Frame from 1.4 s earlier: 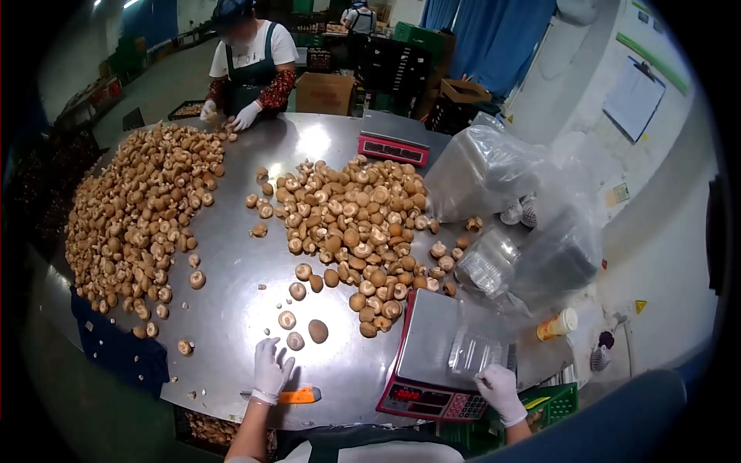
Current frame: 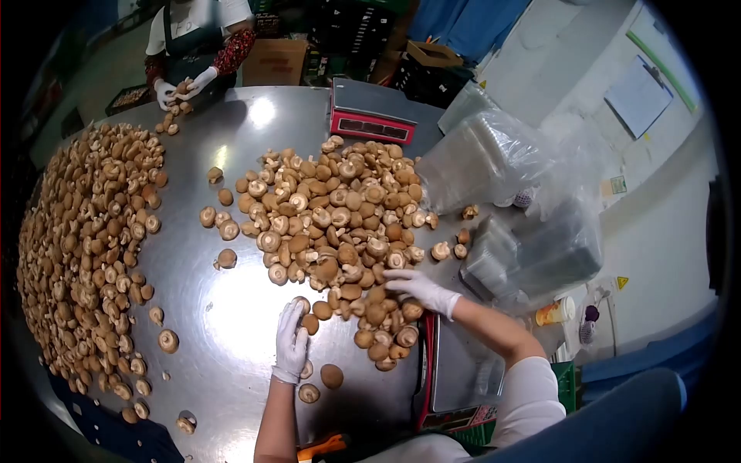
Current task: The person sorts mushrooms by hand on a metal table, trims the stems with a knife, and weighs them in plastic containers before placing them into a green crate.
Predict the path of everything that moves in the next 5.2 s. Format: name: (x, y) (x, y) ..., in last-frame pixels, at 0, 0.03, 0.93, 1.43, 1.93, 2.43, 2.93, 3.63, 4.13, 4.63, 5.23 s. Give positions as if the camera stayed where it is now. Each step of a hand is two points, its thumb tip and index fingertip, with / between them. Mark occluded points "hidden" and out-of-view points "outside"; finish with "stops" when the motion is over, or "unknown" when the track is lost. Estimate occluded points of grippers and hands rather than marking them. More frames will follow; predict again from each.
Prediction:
heap of brown mushrooms: (336, 220) (336, 220) (336, 220) (336, 220) (336, 220) (336, 220) (334, 259) (333, 363) (327, 358) (338, 207) (342, 284)
left hand: (304, 328)/(301, 305) (304, 328)/(302, 305) (293, 331)/(288, 310) (278, 325)/(272, 308) (265, 324)/(259, 308) (210, 212)/(204, 204) (275, 238)/(281, 227) (311, 361)/(320, 346) (208, 265)/(204, 252) (270, 180)/(273, 171) (315, 257)/(326, 245)
right hand: (387, 286)/(382, 279) (381, 291)/(376, 283) (437, 232)/(447, 233) (460, 207)/(471, 205) (457, 213)/(459, 212) (449, 221)/(455, 222) (406, 253)/(398, 261) (367, 360)/(355, 341) (440, 224)/(440, 221) (416, 186)/(406, 182) (364, 237)/(347, 234)

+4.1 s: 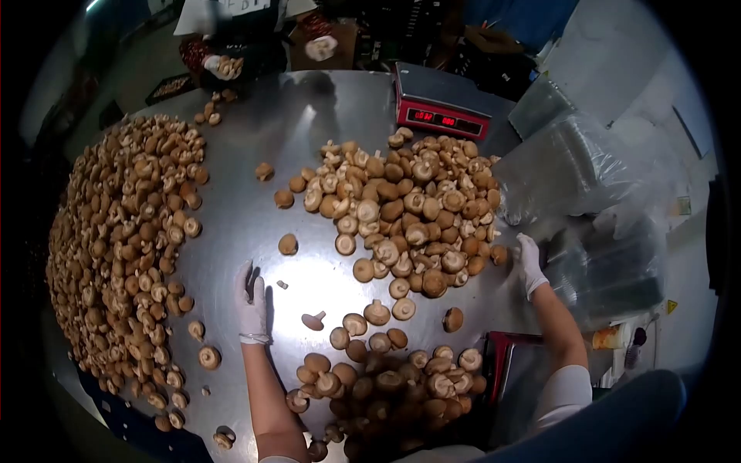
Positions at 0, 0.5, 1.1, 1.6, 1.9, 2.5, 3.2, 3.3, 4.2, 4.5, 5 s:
heap of brown mushrooms: (388, 388) (413, 217) (412, 306) (393, 360) (393, 367) (391, 361) stops
left hand: (257, 280)/(252, 264) (332, 181)/(335, 169) (387, 280)/(400, 264) (370, 347)/(388, 326) (354, 343)/(363, 307) outside/(277, 446) outside outside outside/(361, 448) outside/(373, 457) outside/(369, 457)
right hand: (516, 236)/(516, 232) (496, 193)/(485, 187) (443, 256)/(421, 248) (427, 347)/(412, 319) (418, 338)/(408, 289) outside outside outside outside/(395, 459) outside outside

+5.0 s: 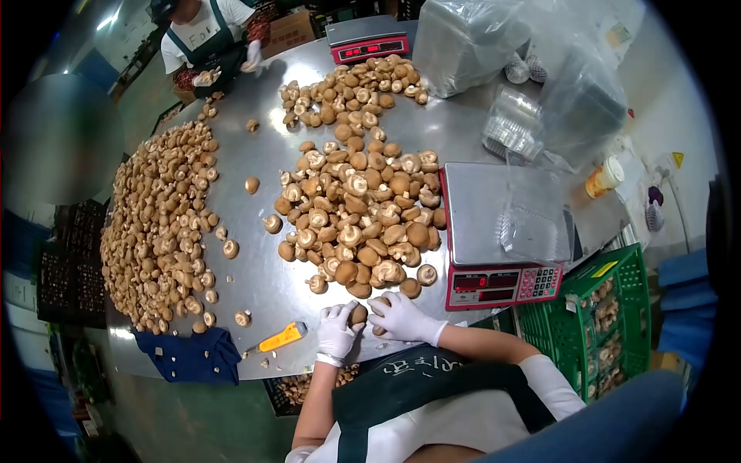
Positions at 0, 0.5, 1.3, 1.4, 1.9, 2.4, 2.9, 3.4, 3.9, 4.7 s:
small handful of brown mushrooms: (380, 313) (482, 272) (534, 228) stops
brown mushroom: hidden hidden hidden hidden hidden hidden (374, 312) (349, 357) hidden hidden
left hand: (362, 326)/(354, 303) (374, 290)/(361, 267) (485, 254)/(493, 239) (442, 297)/(445, 285) (399, 329)/(399, 317) (358, 348)/(365, 342) (376, 341)/(361, 315) (352, 367)/(348, 348) (326, 339)/(301, 313) (374, 296)/(366, 264)
right hand: (381, 330)/(373, 317) (486, 259)/(477, 256) (588, 221)/(585, 209) (558, 247)/(555, 238) (422, 281)/(421, 276) (351, 325)/(343, 311) (385, 305)/(380, 302) (391, 315)/(386, 306) (383, 301)/(380, 269) (466, 252)/(470, 229)

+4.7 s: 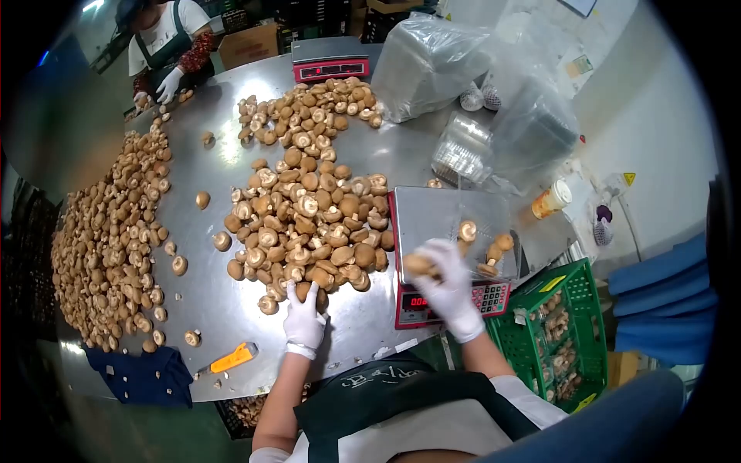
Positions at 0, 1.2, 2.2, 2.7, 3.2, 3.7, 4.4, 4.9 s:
clear plastic clamshell container: (486, 231) (486, 231) (486, 231) (486, 231) (473, 241) (468, 243) (457, 277) (465, 308)
small handful of brown mushrooms: (485, 249) (485, 249) (485, 249) (485, 249) (485, 249) (485, 249) (464, 280) (476, 310)
left hand: (325, 316)/(316, 284) (263, 343)/(274, 332) (491, 268)/(503, 225) (456, 248)/(445, 221) (447, 268)/(440, 247) (433, 266)/(434, 263) (441, 317)/(432, 257) (451, 343)/(456, 309)
right hand: (416, 272)/(420, 251) (316, 331)/(308, 324) (514, 269)/(520, 249) (517, 237)/(520, 222) (500, 227)/(503, 208) (510, 260)/(508, 250) (494, 299)/(499, 297) (484, 344)/(499, 305)

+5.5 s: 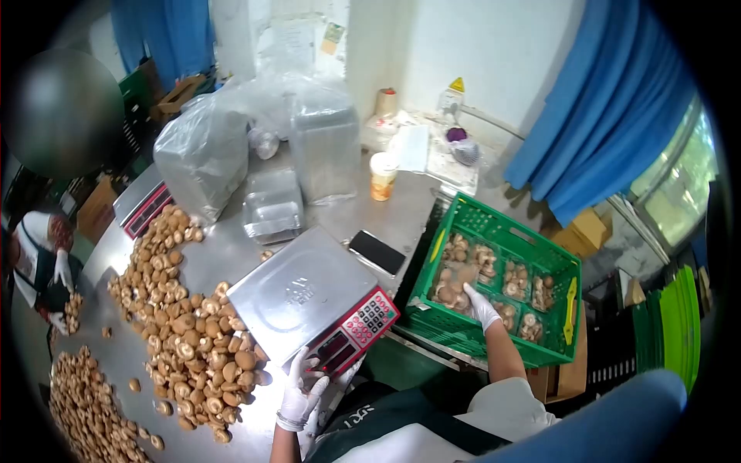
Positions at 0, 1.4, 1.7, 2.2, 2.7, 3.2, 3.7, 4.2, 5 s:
clear plastic clamshell container: hidden (282, 229) (296, 290) stops
left hand: (328, 382)/(305, 350) (231, 395)/(203, 381) (252, 378)/(228, 360) (279, 442)/(262, 436) outside outside outside outside outside
right hand: (463, 285)/(461, 290) (279, 258)/(277, 256) (315, 339)/(301, 327) (267, 415)/(248, 394) (287, 428)/(259, 410) (238, 441)/(226, 437) (222, 448)/(218, 448) outside (224, 460)/(222, 455)

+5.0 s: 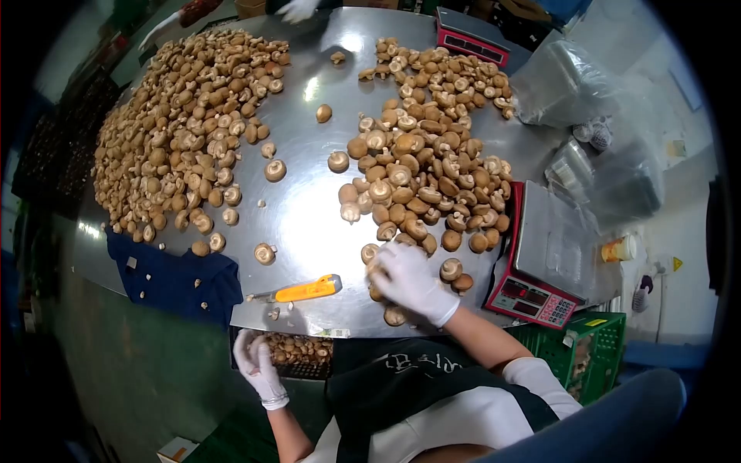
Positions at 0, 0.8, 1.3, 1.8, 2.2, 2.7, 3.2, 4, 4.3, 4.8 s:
orange utility knife: (306, 289) (308, 301) (344, 343) (341, 339) (339, 318) (312, 282) stops
brown mushroom with stem: (377, 269) (295, 351) (312, 359) (290, 362) (274, 361) hidden hidden hidden hidden hidden
large handful of brown mushrooms: hidden hidden (426, 282) (426, 282) (426, 282) (426, 282) (405, 287) (498, 260) (569, 251) (562, 259)
left hand: (265, 346)/(245, 331) (297, 359)/(287, 345) (310, 365)/(314, 345) (313, 364)/(281, 351) (297, 362)/(257, 360) (339, 332)/(326, 322) (406, 324)/(397, 260) (535, 294)/(529, 225) (581, 269)/(600, 222) (570, 269)/(584, 241)
right hand: (374, 272)/(378, 266) (326, 316)/(315, 295) (356, 338)/(354, 331) (358, 343)/(356, 330) (355, 326)/(356, 314) (375, 291)/(371, 269) (431, 310)/(430, 262) (538, 297)/(553, 241) (592, 277)/(607, 239) (582, 268)/(593, 252)

